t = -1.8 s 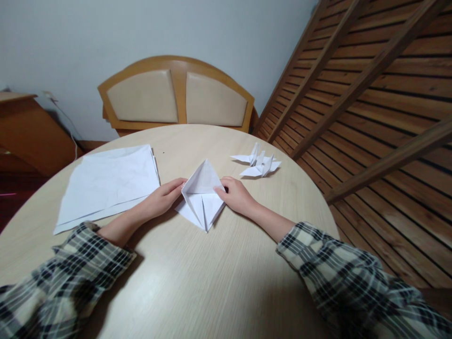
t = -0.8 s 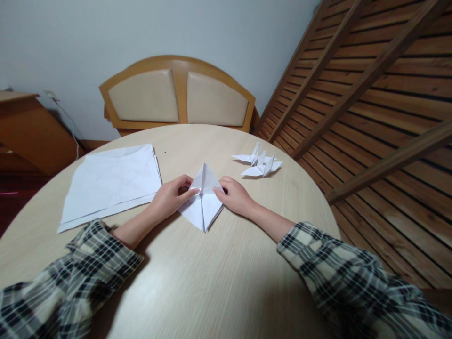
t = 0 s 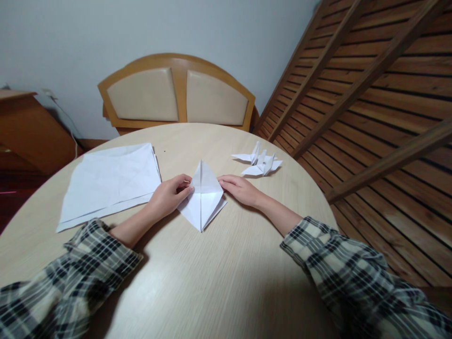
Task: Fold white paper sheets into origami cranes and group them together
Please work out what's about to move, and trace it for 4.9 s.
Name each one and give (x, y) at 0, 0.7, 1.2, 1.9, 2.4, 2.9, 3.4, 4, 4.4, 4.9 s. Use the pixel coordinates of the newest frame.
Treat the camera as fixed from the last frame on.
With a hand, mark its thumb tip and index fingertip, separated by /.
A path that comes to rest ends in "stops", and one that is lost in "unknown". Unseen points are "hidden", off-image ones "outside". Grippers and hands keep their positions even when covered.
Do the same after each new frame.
folded white origami paper: (202, 196) (201, 197) (203, 199) (206, 205) (204, 198) (205, 201) (205, 200) stops
left hand: (192, 189)/(193, 186) (192, 188)/(193, 186) (194, 190)/(194, 188) (192, 197)/(198, 195) (191, 193)/(192, 182) (192, 193)/(202, 187) (194, 194)/(205, 190) (194, 193)/(205, 188) (196, 194)/(205, 188) (202, 223)/(205, 185)
right hand: (219, 182)/(216, 190) (211, 191)/(212, 194) (212, 194)/(214, 193) (218, 194)/(214, 196) (217, 192)/(215, 184) (216, 191)/(208, 188) (220, 192)/(211, 190) (229, 208)/(214, 195) (224, 197)/(214, 190) (227, 206)/(216, 202)

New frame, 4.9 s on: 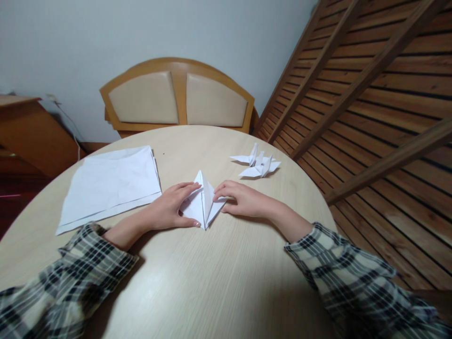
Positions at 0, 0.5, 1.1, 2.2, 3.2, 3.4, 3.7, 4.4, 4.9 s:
folded white origami paper: (204, 200) (206, 196) (217, 189) (205, 189) (203, 195) (203, 193) (208, 195) (203, 194) (206, 198)
left hand: (198, 225)/(202, 187) (197, 216)/(202, 180) (199, 209)/(198, 171) (197, 193)/(191, 179) (203, 212)/(208, 201) (198, 209)/(205, 203) (192, 203)/(206, 205) (195, 205)/(205, 199) (190, 206)/(206, 203)
right hand: (223, 208)/(212, 204) (221, 184)/(218, 185) (224, 174)/(225, 173) (214, 185)/(214, 184) (220, 191)/(214, 185) (226, 191)/(214, 190) (227, 190)/(213, 189) (226, 194)/(212, 197) (223, 200)/(213, 195)

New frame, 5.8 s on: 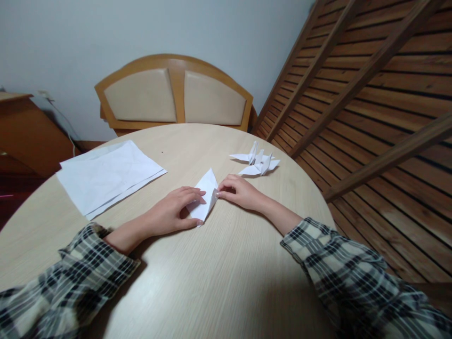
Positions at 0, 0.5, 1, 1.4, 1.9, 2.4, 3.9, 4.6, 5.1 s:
left hand: (201, 223)/(205, 205) (202, 223)/(204, 206) (196, 219)/(211, 208) (187, 207)/(200, 196) (187, 200)/(196, 197) (195, 200)/(191, 205) (195, 197)/(189, 197) (197, 195)/(187, 200) (192, 212)/(187, 201)
right hand: (216, 194)/(218, 195) (215, 194)/(216, 193) (216, 190)/(217, 190) (212, 202)/(215, 191) (212, 205)/(214, 192) (212, 208)/(210, 194) (205, 202)/(203, 190) (210, 191)/(217, 202) (210, 193)/(214, 200)

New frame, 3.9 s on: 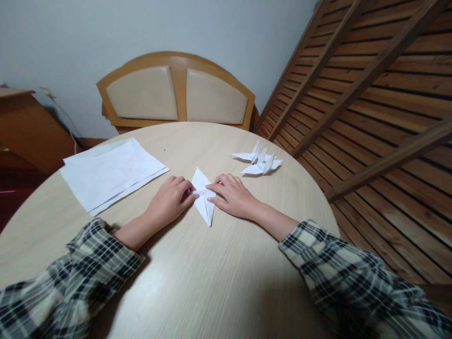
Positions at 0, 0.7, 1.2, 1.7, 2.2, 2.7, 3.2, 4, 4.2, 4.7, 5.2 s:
left hand: (199, 195)/(192, 195) (201, 193)/(190, 198) (196, 211)/(191, 199) (195, 209)/(188, 204) (189, 204)/(189, 205) (192, 203)/(198, 198) (188, 201)/(197, 197) (187, 179)/(187, 192) (184, 178)/(191, 187) (189, 193)/(195, 189) (196, 191)/(193, 190)
right hand: (209, 200)/(206, 188) (214, 189)/(220, 200) (213, 191)/(217, 199) (214, 201)/(220, 199) (220, 213)/(217, 196) (219, 207)/(211, 196) (222, 198)/(210, 195) (215, 186)/(218, 193) stops

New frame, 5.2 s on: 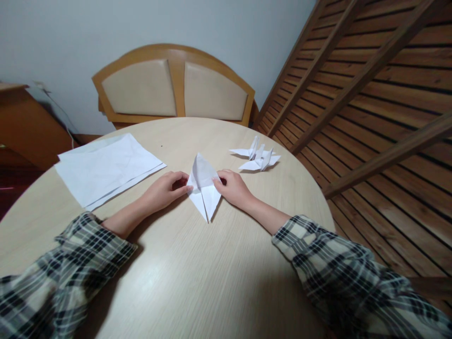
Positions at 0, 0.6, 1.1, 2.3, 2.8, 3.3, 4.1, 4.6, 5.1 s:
folded white origami paper: (203, 188) (202, 188) (201, 192) (202, 199) (207, 196) (204, 197) (205, 195) stops
left hand: (192, 187)/(190, 185) (192, 179)/(187, 187) (194, 181)/(188, 188) (201, 193)/(203, 171) (204, 196)/(202, 194) (197, 198)/(205, 187) (207, 209)/(207, 186) stops
right hand: (214, 179)/(217, 187) (216, 178)/(208, 178) (208, 189)/(211, 186) (210, 183)/(222, 192) (213, 190)/(225, 192) (198, 209)/(200, 182) (198, 214)/(206, 183) unknown

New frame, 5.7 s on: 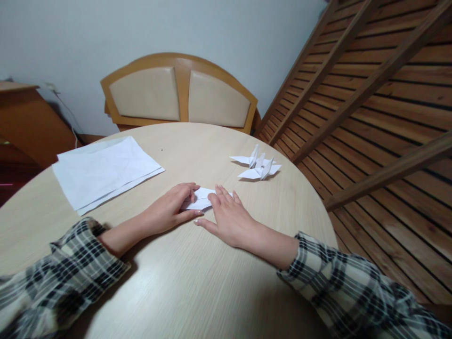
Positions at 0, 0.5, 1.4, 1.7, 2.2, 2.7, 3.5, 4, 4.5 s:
left hand: (201, 211)/(194, 204) (197, 205)/(193, 208) (197, 202)/(198, 187) (196, 203)/(198, 188) (196, 203)/(199, 188) (195, 204)/(197, 200) (191, 200)/(197, 194) (196, 203)/(202, 196) (188, 192)/(194, 191)
right hand: (194, 220)/(208, 197) (204, 205)/(208, 198) (201, 200)/(202, 186) (200, 200)/(201, 186) (204, 198)/(198, 188) (207, 198)/(194, 193) (204, 208)/(193, 194) (207, 197)/(200, 194) (204, 201)/(199, 182)

